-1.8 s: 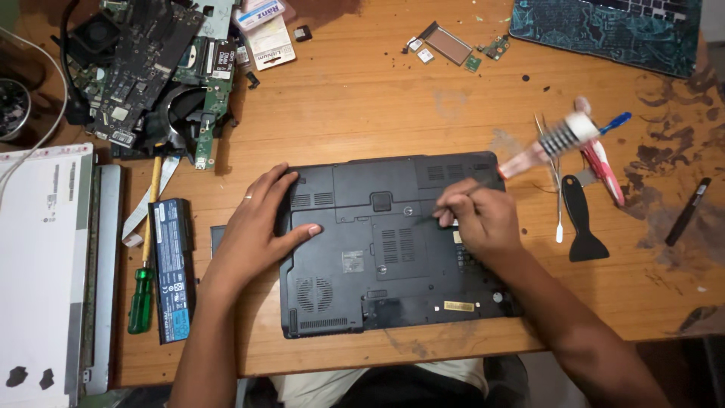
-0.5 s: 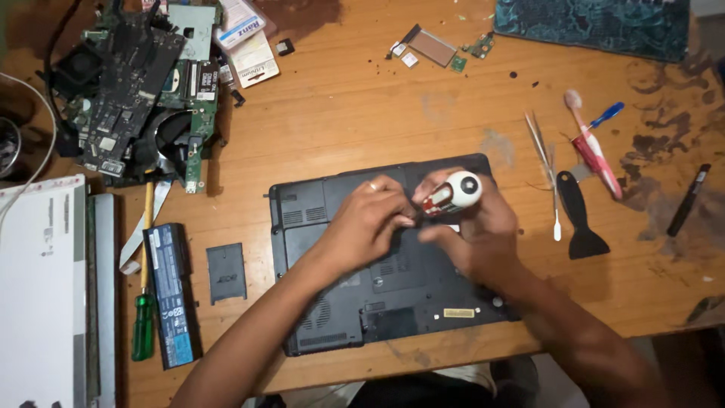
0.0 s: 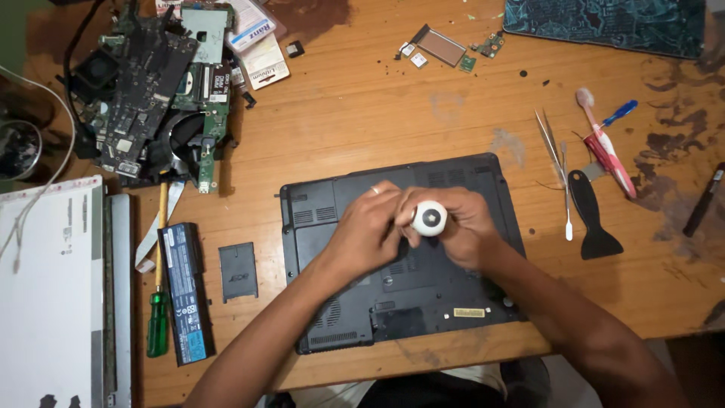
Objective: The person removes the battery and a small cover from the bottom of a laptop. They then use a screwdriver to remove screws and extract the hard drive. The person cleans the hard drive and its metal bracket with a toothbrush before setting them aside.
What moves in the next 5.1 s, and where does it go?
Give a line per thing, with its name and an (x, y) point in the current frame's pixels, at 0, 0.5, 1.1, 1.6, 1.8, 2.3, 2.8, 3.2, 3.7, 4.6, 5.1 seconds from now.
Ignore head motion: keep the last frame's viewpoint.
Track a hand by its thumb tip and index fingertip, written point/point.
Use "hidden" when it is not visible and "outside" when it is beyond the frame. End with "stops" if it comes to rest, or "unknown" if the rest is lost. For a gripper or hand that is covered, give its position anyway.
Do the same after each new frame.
red and white handled screwdriver: (424, 218) (409, 199) (415, 195) (415, 201) (420, 191) (416, 202) (417, 204) (430, 195) (381, 156) (324, 212) (317, 203)
left hand: (400, 225)/(408, 223) (413, 223)/(410, 207) (414, 222)/(404, 205) (416, 216)/(394, 210) (407, 215)/(408, 197) (415, 220)/(398, 209) (423, 221)/(398, 211) (421, 223)/(403, 210) (378, 203)/(377, 196) (330, 225)/(331, 228) (337, 226)/(326, 219)
right hand: (420, 219)/(403, 217) (409, 203)/(406, 200) (411, 205)/(410, 197) (407, 212)/(408, 200) (416, 205)/(410, 189) (415, 205)/(410, 203) (405, 226)/(424, 187) (432, 187)/(421, 186) (383, 183)/(373, 177) (352, 214)/(329, 219) (324, 228)/(320, 188)

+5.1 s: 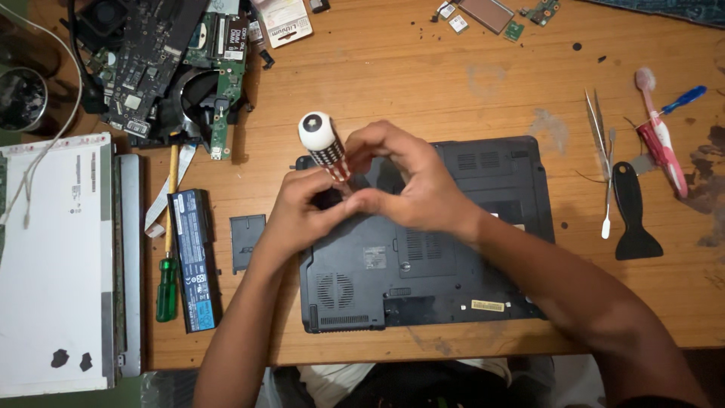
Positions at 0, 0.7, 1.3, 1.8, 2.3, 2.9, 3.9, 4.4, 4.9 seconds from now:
red and white handled screwdriver: (341, 178) (358, 191) (342, 203) (343, 195) (345, 182) (345, 189) (357, 180) (366, 166) outside
left hand: (360, 203)/(349, 194) (364, 206)/(366, 204) (348, 224)/(344, 216) (352, 213)/(345, 207) (350, 204)/(353, 200) (362, 207)/(350, 193) (358, 199)/(354, 192) (372, 208)/(351, 194) (388, 219)/(377, 185)
right hand: (349, 211)/(346, 164) (371, 187)/(355, 170) (352, 203)/(336, 202) (349, 203)/(340, 181) (356, 193)/(349, 186) (360, 189)/(349, 187) (354, 201)/(360, 184) (363, 179)/(359, 180) (642, 126)/(648, 119)

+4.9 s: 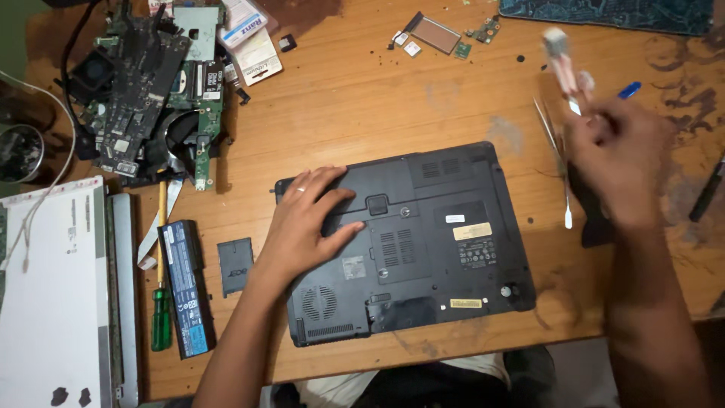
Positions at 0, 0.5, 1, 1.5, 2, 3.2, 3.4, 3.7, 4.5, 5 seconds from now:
red and white handled screwdriver: (578, 111) (603, 155) (579, 146) stops
thin metal pry tool: (566, 185) (566, 185) (571, 184) (571, 164) (398, 239) (384, 275) (389, 264) (395, 246) (382, 272) (386, 264)
left hand: (361, 227)/(348, 196) (360, 225)/(348, 197) (360, 225)/(349, 196) (358, 223)/(345, 195) (338, 204)/(344, 195) (357, 227)/(347, 204) (357, 228)/(348, 205) (357, 233)/(350, 205) (351, 233)/(347, 203) (350, 232)/(343, 206)
right hand: (580, 121)/(585, 115) (577, 157)/(590, 161) (566, 162)/(577, 164) (600, 117)/(604, 105) (399, 238)/(402, 235) (394, 294)/(405, 291) (385, 270)/(391, 271) (396, 261)/(398, 257) (393, 290)/(393, 288) (389, 280)/(400, 276)

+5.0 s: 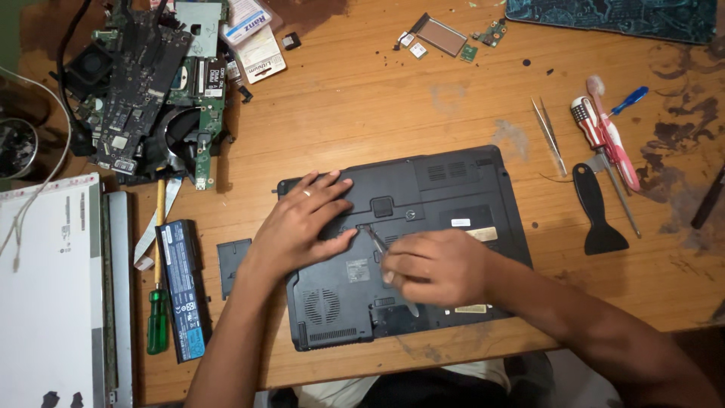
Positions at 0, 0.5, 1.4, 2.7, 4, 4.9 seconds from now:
thin metal pry tool: (391, 267) (386, 281) (409, 250) (427, 234) (403, 251) (456, 175)
black drive bay cover with silver underside: (378, 189) (378, 189) (378, 189) (378, 189) (378, 189) (355, 177)
left hand: (353, 235)/(346, 208) (352, 234)/(344, 207) (352, 235)/(346, 203) (354, 233)/(345, 204) (353, 237)/(342, 185) (339, 198)/(331, 181)
right hand: (394, 284)/(405, 280) (387, 296)/(399, 292) (417, 284)/(414, 274) (413, 238)/(435, 243) (406, 265)/(402, 264) (422, 172)/(422, 166)

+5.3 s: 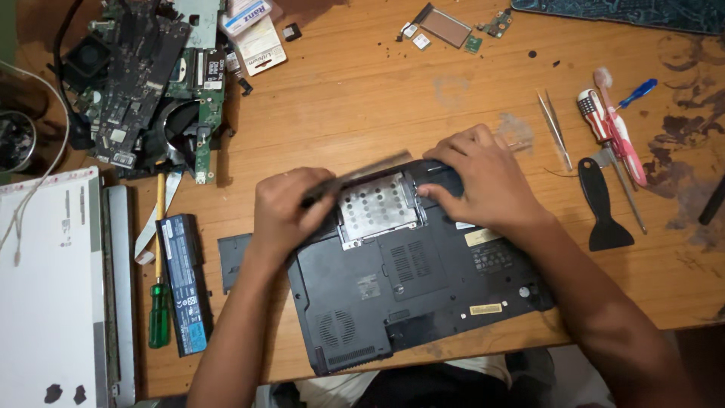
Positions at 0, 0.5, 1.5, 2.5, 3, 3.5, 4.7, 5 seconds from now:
thin metal pry tool: (476, 156) (493, 150) (490, 154) (492, 163) (484, 149) (486, 149) (494, 153) (492, 153)
black drive bay cover with silver underside: (358, 175) (275, 126) (312, 137) (324, 125) stops
hard drive in metal bracket: (377, 209) (377, 209) (377, 209) (377, 209) (378, 201) (379, 199) (361, 203) (361, 194)
left hand: (332, 191)/(325, 184) (256, 150)/(272, 155) (301, 162)/(282, 128) (346, 219)/(344, 200) (345, 202)/(330, 204) (350, 197)/(334, 207) (328, 194)/(324, 208) (322, 196)/(315, 212)
right hand: (420, 194)/(428, 158) (429, 174)/(449, 151) (429, 175)/(450, 154) (434, 178)/(459, 164) (424, 164)/(447, 155) (427, 163)/(448, 156) (433, 167)/(455, 159) (418, 202)/(432, 159)

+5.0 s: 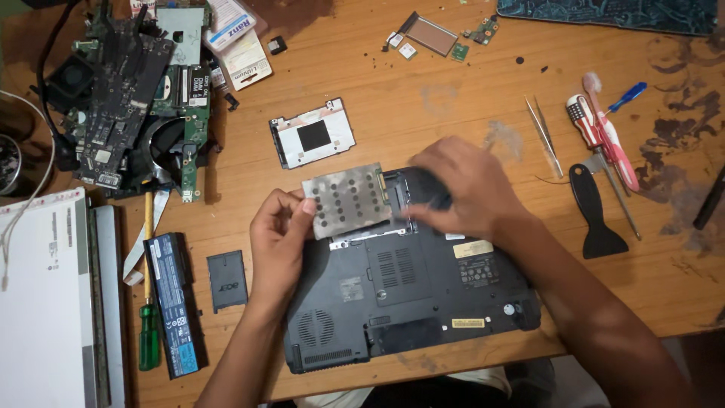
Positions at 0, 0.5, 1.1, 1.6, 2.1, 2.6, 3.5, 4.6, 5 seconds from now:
thin metal pry tool: (477, 156) (471, 156) (463, 176) (452, 176) (459, 184) (460, 186) (465, 185) (465, 178) (466, 178)
hard drive in metal bracket: (347, 201) (378, 214) (376, 202) (376, 207) stops
left hand: (310, 204)/(304, 220) (346, 234)/(349, 188) (338, 222)/(336, 239) (337, 224)/(337, 241) (337, 221)/(338, 241) (337, 219)/(337, 243) (330, 216)/(335, 243) (332, 216)/(338, 240) (332, 215)/(340, 237)
right hand: (405, 207)/(417, 164) (419, 215)/(418, 195) (409, 238)/(414, 174) (411, 242)/(404, 163) (406, 243)/(402, 171) (408, 245)/(403, 173) (411, 237)/(403, 171) stops

